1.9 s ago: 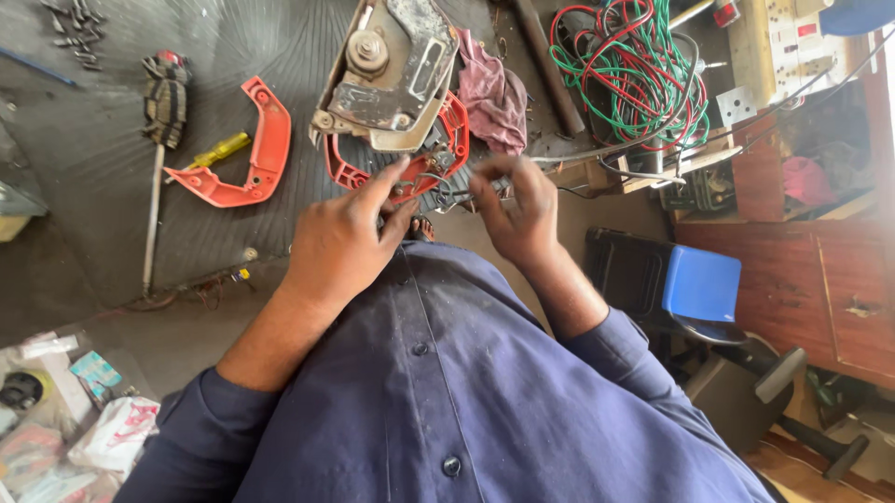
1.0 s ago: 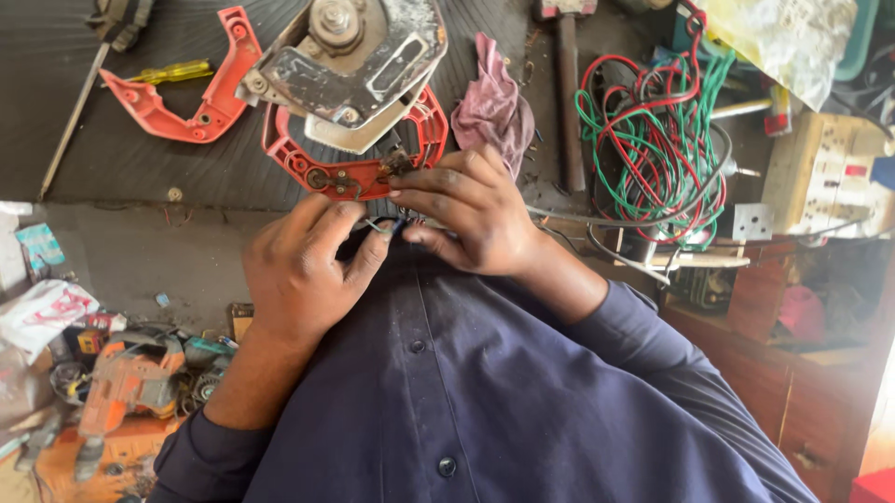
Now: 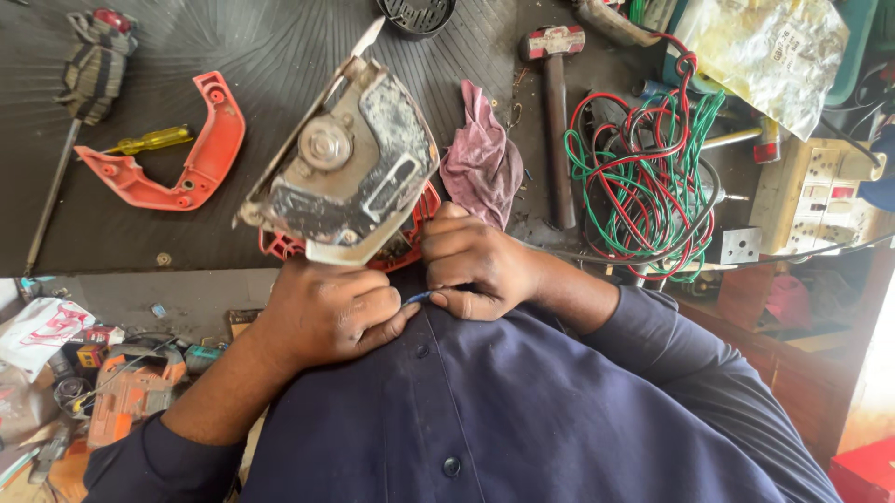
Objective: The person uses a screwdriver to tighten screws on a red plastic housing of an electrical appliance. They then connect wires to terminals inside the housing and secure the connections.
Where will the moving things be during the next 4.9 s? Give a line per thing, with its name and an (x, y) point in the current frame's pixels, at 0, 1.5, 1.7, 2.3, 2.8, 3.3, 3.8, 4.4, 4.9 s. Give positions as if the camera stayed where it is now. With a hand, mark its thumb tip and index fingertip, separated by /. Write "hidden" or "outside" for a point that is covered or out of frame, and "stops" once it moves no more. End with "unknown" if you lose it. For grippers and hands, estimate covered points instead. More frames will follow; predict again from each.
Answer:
strip of blue insulating tape: (418, 298) (417, 289) (419, 291) hidden hidden (406, 290) (401, 283) stops
thin teal wire: (406, 303) hidden hidden hidden hidden (380, 282) (371, 282) stops
left hand: (413, 313)/(377, 314) (406, 307)/(399, 284) (409, 308)/(395, 295) (403, 310)/(405, 300) (409, 323)/(421, 307) (402, 307)/(397, 295) (401, 289)/(399, 284) (398, 287)/(398, 288) (396, 286)/(389, 295)
right hand: (436, 302)/(454, 289) (425, 300)/(415, 275) (427, 299)/(417, 278) (438, 293)/(425, 279) (432, 308)/(426, 291) (419, 296)/(416, 283) (414, 286)/(413, 285) (412, 284)/(424, 284) (409, 288)/(415, 283)

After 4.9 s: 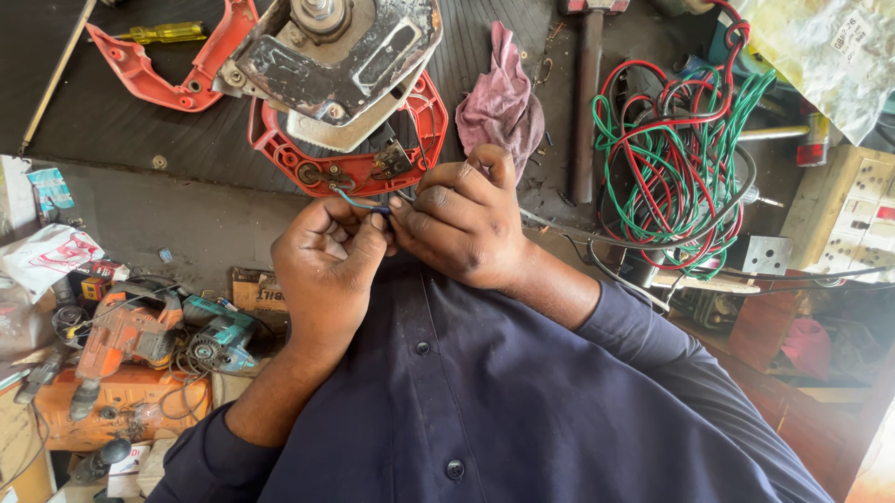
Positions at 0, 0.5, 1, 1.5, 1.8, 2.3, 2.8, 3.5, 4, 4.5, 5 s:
strip of blue insulating tape: (382, 211) (391, 221) (398, 221) (388, 213) (386, 216) (390, 228) (393, 239) (353, 234) (353, 211) (353, 216) (353, 221)
thin teal wire: (354, 203) (365, 206) (367, 207) (369, 200) (368, 216) hidden hidden (327, 225) (336, 215) hidden hidden
left hand: (380, 217)/(372, 224) (379, 230)/(369, 222) (389, 225)/(395, 216) (370, 197)/(357, 197) (364, 235)/(356, 204) (370, 240)/(362, 228) (357, 212)/(351, 210) (354, 247)/(352, 223) (343, 208)/(314, 208) (333, 217)/(334, 201) (330, 239)/(337, 215)
right hand: (392, 216)/(398, 208) (403, 231)/(402, 216) (410, 234)/(410, 211) (404, 230)/(409, 208) (407, 230)/(403, 211) (384, 241)/(389, 219) (395, 251)/(397, 261) (368, 244)/(371, 216) (363, 240)/(372, 222) (352, 218)/(376, 213) (364, 238)/(379, 226)

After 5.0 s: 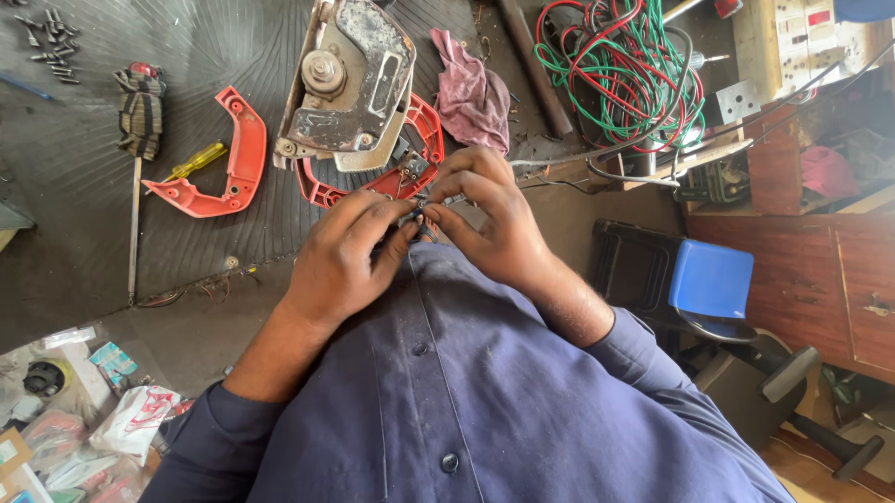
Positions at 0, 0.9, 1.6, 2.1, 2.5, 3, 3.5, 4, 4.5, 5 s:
strip of blue insulating tape: (418, 207) (421, 217) (418, 193) (423, 205) (435, 216) (431, 214) (437, 213) (409, 179) (453, 174) (465, 219)
thin teal wire: hidden (404, 214) (406, 207) (412, 221) (417, 214) (423, 204) (413, 205) (403, 205) (432, 201) (425, 196)
left hand: (409, 227)/(408, 205) (423, 228)/(410, 214) (409, 206)/(404, 194) (414, 221)/(408, 198) (421, 215)/(415, 203) (429, 203)/(423, 203) (429, 219)/(420, 205) (400, 186)/(395, 188) (441, 209)/(429, 189) (435, 188)/(422, 195)
right hand: (430, 219)/(438, 203) (424, 235)/(448, 234) (431, 217)/(435, 200) (426, 213)/(431, 199) (441, 234)/(451, 222) (442, 255)/(428, 244) (445, 229)/(437, 191) (440, 214)/(435, 191) (454, 197)/(452, 182) (476, 226)/(466, 217)

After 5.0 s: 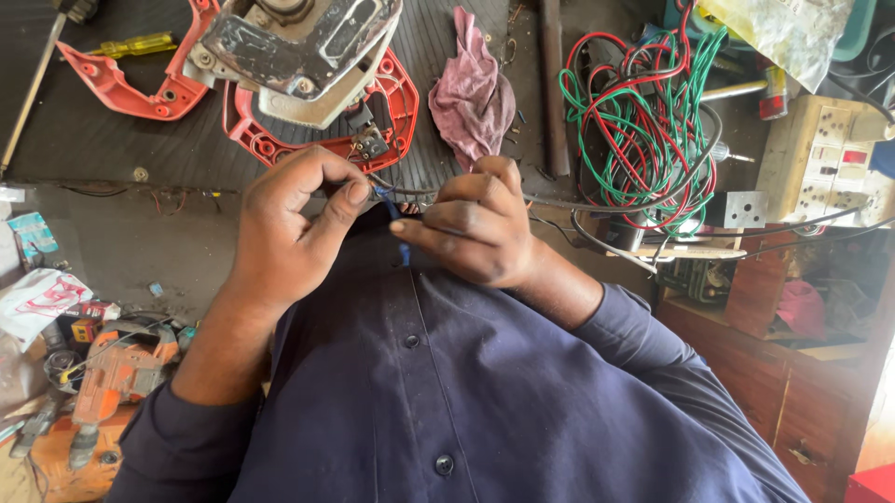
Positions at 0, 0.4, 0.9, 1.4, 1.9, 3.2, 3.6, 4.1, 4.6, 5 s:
strip of blue insulating tape: (399, 231) (391, 192) (385, 200) (382, 181) (388, 139) (490, 101) (544, 62) (562, 190) (583, 220) (566, 235)
thin teal wire: (358, 187) (354, 180) (359, 189) hidden hidden (419, 169) (394, 218) hidden hidden hidden
left hand: (373, 183)/(357, 185) (380, 203)/(364, 174) (394, 215)/(379, 175) (367, 181)/(363, 172) (372, 171)/(391, 143) (382, 179)/(395, 180) (396, 223)/(384, 205) (451, 159)/(478, 118) (428, 142)/(450, 115) (437, 137)/(451, 112)
right hand: (411, 242)/(396, 230) (405, 213)/(412, 180) (410, 207)/(389, 182) (398, 196)/(400, 177) (396, 178)/(403, 156) (499, 92)/(495, 96) (544, 66)/(547, 65) (527, 167)/(553, 163) (554, 192)/(581, 184) outside

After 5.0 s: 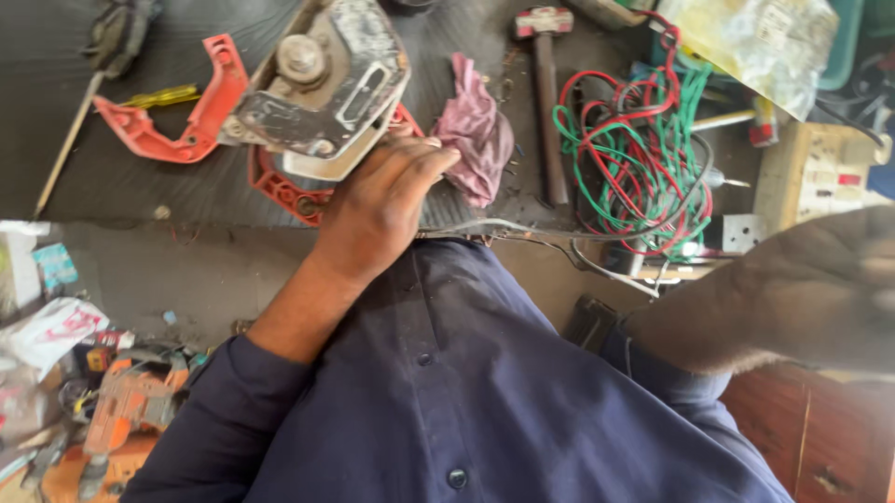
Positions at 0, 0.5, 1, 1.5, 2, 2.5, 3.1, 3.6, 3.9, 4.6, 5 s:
thin teal wire: hidden (408, 218) (408, 218) (337, 218) (316, 240) (312, 240) (309, 235) (317, 251) (303, 240) (292, 232) (285, 226)
small black trigger switch: (377, 178) (377, 178) (377, 178) (377, 178) (372, 179) (383, 214) (390, 235) (367, 242) (379, 233) (373, 208) (369, 197)
left hand: (435, 176)/(446, 154) (386, 235)/(382, 224) (384, 235)/(378, 214) (336, 240)/(322, 234) (292, 266)/(265, 269) (271, 257)/(238, 262) (256, 239)/(214, 236) (257, 247)/(235, 234) (231, 239)/(217, 234) (228, 232)/(200, 243) (223, 207)/(206, 210)
right hand: outside (566, 268)/(550, 262) (554, 238)/(552, 236) (469, 225)/(473, 196) (373, 213)/(364, 143) (394, 228)/(388, 187) (388, 259)/(412, 213) (360, 264)/(388, 240) (364, 245)/(389, 231) (362, 235)/(391, 178) (371, 219)/(381, 173)

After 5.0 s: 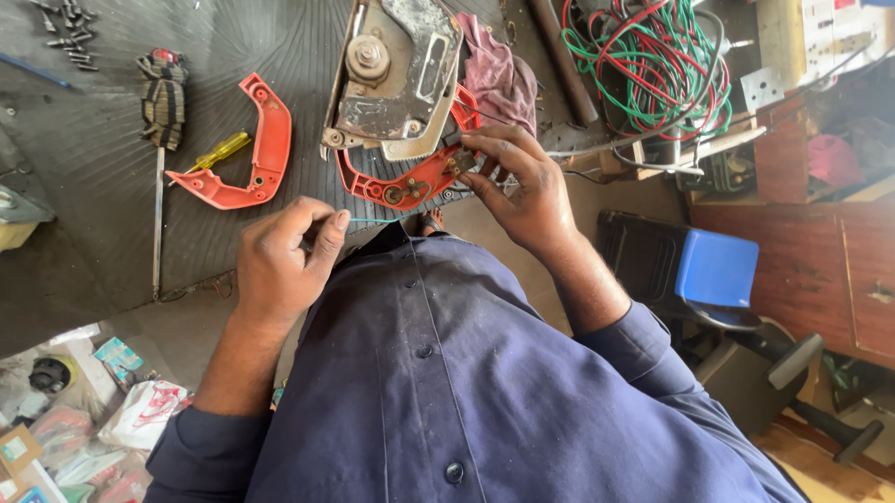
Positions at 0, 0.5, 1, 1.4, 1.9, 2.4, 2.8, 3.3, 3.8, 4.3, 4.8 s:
long screwdriver with cloth-wrapped handle: (161, 151) (161, 151) (142, 117) (326, 276) (371, 212) (373, 156) (470, 69) (572, 95) (562, 105) (491, 114) (455, 153)
small black trigger switch: (460, 162) (453, 156) (463, 149) (469, 153) (472, 148) (474, 145) hidden hidden hidden hidden hidden
left hand: (344, 215)/(327, 224) (183, 230)/(144, 217) (158, 210)/(160, 203) (435, 183)/(418, 180) (462, 158)/(458, 154) (477, 148)/(472, 145) (512, 150)/(468, 134) (494, 155)/(471, 143) (493, 169)/(477, 143) (476, 173)/(466, 160) (473, 176)/(457, 138)
right hand: (462, 182)/(465, 136) (472, 158)/(465, 141) (482, 172)/(464, 126) (486, 165)/(461, 134) (480, 165)/(457, 133) (484, 157)/(465, 124) (610, 22)/outside (664, 74)/(572, 77) (692, 33)/(552, 65) (481, 147)/(488, 78) (486, 168)/(474, 128)

